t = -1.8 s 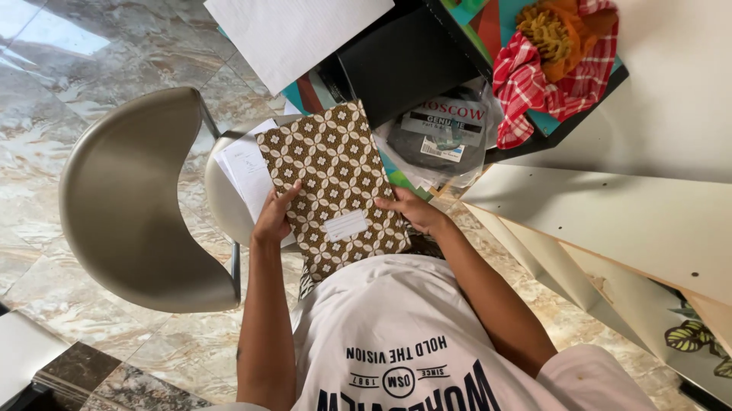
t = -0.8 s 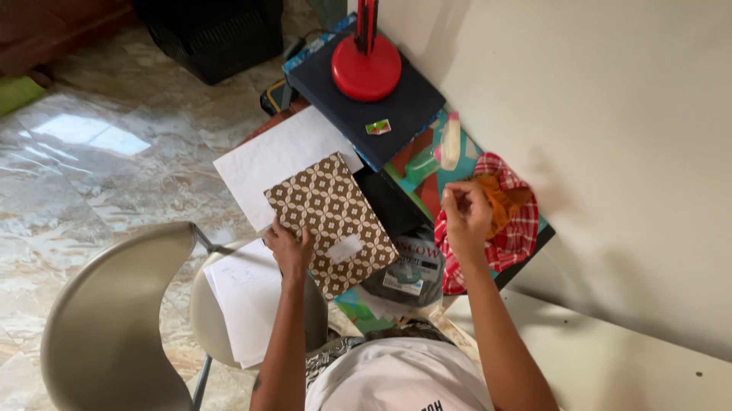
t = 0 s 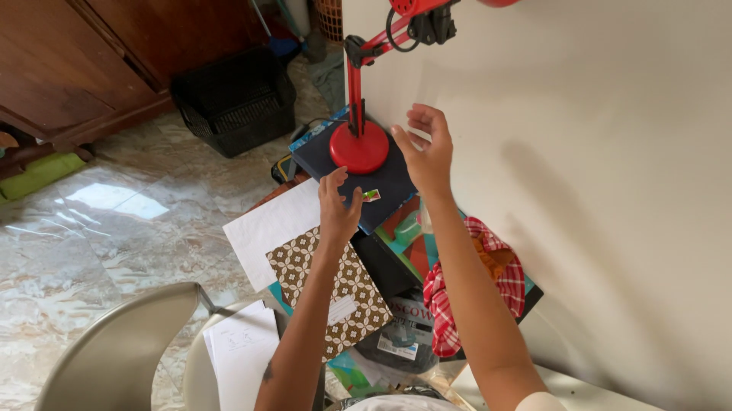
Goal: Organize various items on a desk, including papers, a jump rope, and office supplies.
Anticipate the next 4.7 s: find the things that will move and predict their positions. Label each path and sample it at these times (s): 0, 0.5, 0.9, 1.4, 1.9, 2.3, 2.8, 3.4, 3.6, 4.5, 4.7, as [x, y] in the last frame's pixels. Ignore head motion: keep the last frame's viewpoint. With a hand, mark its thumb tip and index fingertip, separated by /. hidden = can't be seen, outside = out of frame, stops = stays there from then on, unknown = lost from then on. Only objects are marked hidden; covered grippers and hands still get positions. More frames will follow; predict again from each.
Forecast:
spray bottle with green liquid: [415, 223] [415, 223] [415, 223] [415, 223] [415, 223] [415, 223] [415, 223] [415, 223] [415, 223] [415, 246] [409, 247]
small green and red packet: [371, 195] [371, 195] [371, 195] [371, 195] [371, 195] [371, 195] [371, 195] [371, 195] [371, 195] [371, 241] [376, 239]
left hand: [359, 190]/[345, 168] [361, 181]/[346, 161] [363, 179]/[350, 159] [358, 186]/[345, 167] [356, 185]/[343, 167] [356, 185]/[343, 167] [355, 185]/[343, 166] [367, 237]/[364, 224] [364, 243]/[359, 229] [368, 248]/[372, 238] [374, 244]/[380, 229]
right hand: [395, 128]/[412, 109] [355, 70]/[384, 47] [362, 67]/[378, 54] [394, 55]/[396, 51] [396, 53]/[399, 49] [396, 53]/[399, 48] [394, 54]/[398, 49] [443, 221]/[460, 208] [407, 252]/[442, 223] [409, 244]/[428, 235] [405, 250]/[425, 236]

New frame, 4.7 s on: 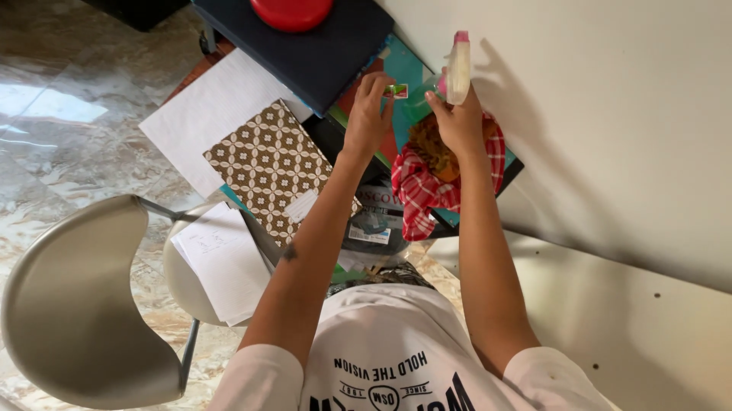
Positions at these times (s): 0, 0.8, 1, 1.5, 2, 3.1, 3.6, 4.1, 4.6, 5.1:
brown patterned notebook: [281, 174] [276, 164] [269, 162] [240, 206] [207, 232] [218, 233] [298, 185] [379, 181] [427, 138] [428, 128]
spray bottle with green liquid: [444, 85] [387, 95] [297, 144] [297, 144] hidden hidden [382, 85] [501, 121] [467, 95] [435, 91]
small green and red packet: [396, 91] [371, 84] [371, 84] [371, 84] [371, 84] [371, 84] [371, 84] [371, 84] [371, 84] [366, 64]
red plaid cloth bundled with orange duster: [444, 171] [444, 171] [444, 171] [413, 161] [443, 189] [317, 182] stops
left hand: [390, 102]/[393, 79] [280, 187]/[241, 189] [266, 186]/[264, 186] [221, 238]/[225, 221] [188, 264]/[192, 248] [195, 273]/[197, 256] [270, 218]/[269, 205] [347, 202]/[342, 190] [404, 178]/[387, 181] [358, 83]/[366, 66]
right hand: [429, 94]/[447, 69] [420, 113]/[467, 86] [371, 175]/[381, 152] [371, 190]/[402, 151] [440, 197]/[466, 184] [361, 168]/[388, 150] [397, 68]/[413, 54] [496, 120]/[522, 97] [462, 105]/[479, 87] [411, 147]/[456, 113]

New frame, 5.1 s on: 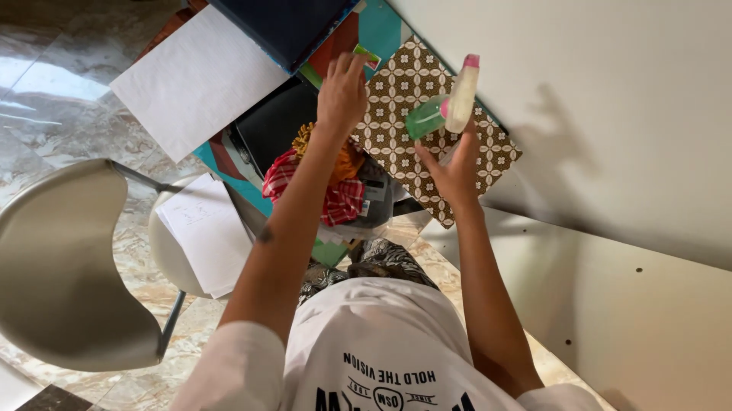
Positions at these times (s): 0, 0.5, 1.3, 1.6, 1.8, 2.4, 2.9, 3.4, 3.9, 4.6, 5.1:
brown patterned notebook: [435, 128] [431, 119] [429, 110] stops
spray bottle with green liquid: [444, 108] [415, 108] stops
small green and red packet: [367, 57] [346, 82] [276, 167] stops
red plaid cloth bundled with orange duster: [318, 177] [318, 177] [318, 172] [314, 183] [315, 203] [339, 237] [410, 326] outside outside outside outside
left hand: [359, 76]/[367, 57] [364, 75]/[358, 68] [310, 167]/[269, 143] [289, 212]/[270, 185] [306, 228]/[298, 211] [320, 249]/[319, 219] [405, 319]/[406, 290] outside outside outside/[566, 384] [338, 266]/[312, 247]
right hand: [416, 149]/[465, 112] [418, 179]/[461, 141] [391, 96]/[444, 57] [366, 157]/[386, 136] [321, 233]/[297, 182] [341, 246]/[339, 232] [400, 328]/[453, 345] outside [662, 400]/outside outside [410, 291]/[403, 289]

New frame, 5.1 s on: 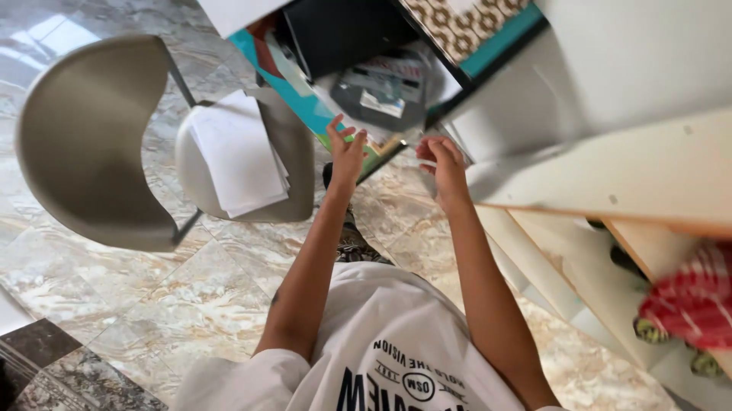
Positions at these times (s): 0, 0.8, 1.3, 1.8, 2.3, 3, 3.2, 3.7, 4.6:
folded black mat: [343, 32] [357, 58] [352, 55] [358, 65] [361, 106] [356, 93] [351, 88] [300, 89] [395, 53]
left hand: [364, 131]/[340, 114] [317, 62]/[309, 71] [325, 64]/[313, 73] [266, 82]/[301, 95] [287, 62]/[328, 72] [349, 73]/[301, 41] [353, 74]/[292, 34] [277, 83]/[272, 75] [372, 34]/[367, 33]
right hand: [434, 142]/[427, 142] [381, 82]/[383, 92] [376, 41]/[364, 58] [378, 49]/[365, 57] [391, 94]/[379, 105] [358, 95]/[370, 76] [345, 106]/[357, 68] [412, 14]/[425, 7] outside

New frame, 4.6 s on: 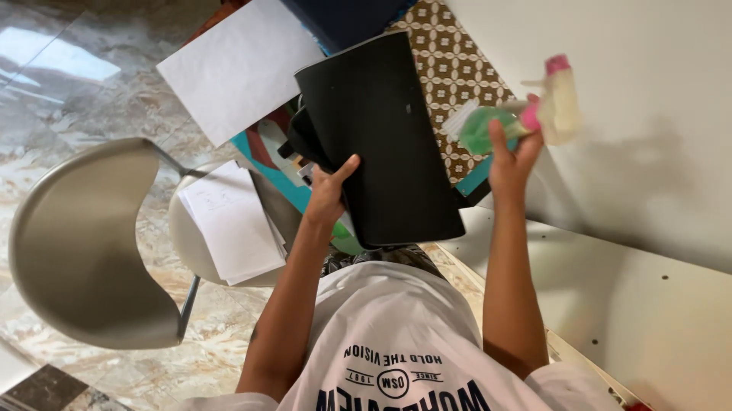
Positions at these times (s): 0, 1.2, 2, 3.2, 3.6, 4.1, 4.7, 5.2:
spray bottle with green liquid: [520, 120] [567, 151] [559, 155] [560, 115] stops
folded black mat: [377, 139] [457, 94] [410, 47] stops
jump rope with orange and black handles: hidden [318, 129] [318, 129] [323, 97] [303, 100] [296, 86] [300, 84] [303, 103]
left hand: [355, 159]/[350, 146] [404, 119]/[375, 88] [485, 203]/[509, 176] [313, 122]/[317, 100] [297, 116]/[289, 101] [265, 95]/[220, 65] [278, 94]/[252, 67] [288, 90]/[286, 102]
right hand: [494, 122]/[530, 97] [534, 149]/[562, 131] [537, 158]/[578, 150] [333, 152]/[329, 138] [321, 93]/[317, 64] [339, 74]/[326, 48] [316, 96]/[317, 86] [302, 102]/[307, 102]

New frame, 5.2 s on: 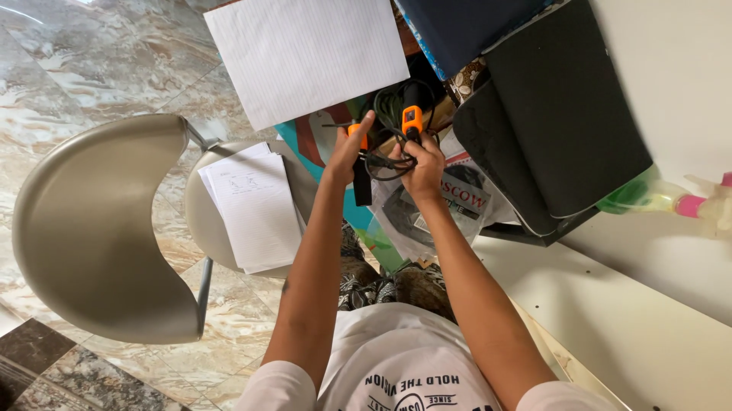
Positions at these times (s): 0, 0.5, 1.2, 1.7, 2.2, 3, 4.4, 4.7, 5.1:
jump rope with orange and black handles: [387, 137] [398, 141] [395, 151] [386, 152] [367, 146] [372, 155] [401, 127] [415, 124] [416, 137]
large white lined paper: [307, 51] [307, 51] [302, 49] [305, 50] [307, 48] [308, 38] [317, 69] stops
left hand: [369, 116]/[355, 121] [305, 116]/[296, 116] [261, 108]/[262, 108] [259, 109]/[265, 109] [261, 107]/[264, 106] [262, 99]/[266, 102] [422, 146]/[400, 123] [436, 146]/[441, 110] [425, 216]/[428, 188]
right hand: [397, 146]/[402, 146] [421, 156]/[430, 156] [394, 157]/[410, 169] [384, 157]/[402, 171] [369, 149]/[381, 159] [375, 170]/[382, 173] [412, 178]/[412, 151] [452, 226]/[463, 209] [450, 236]/[501, 224]

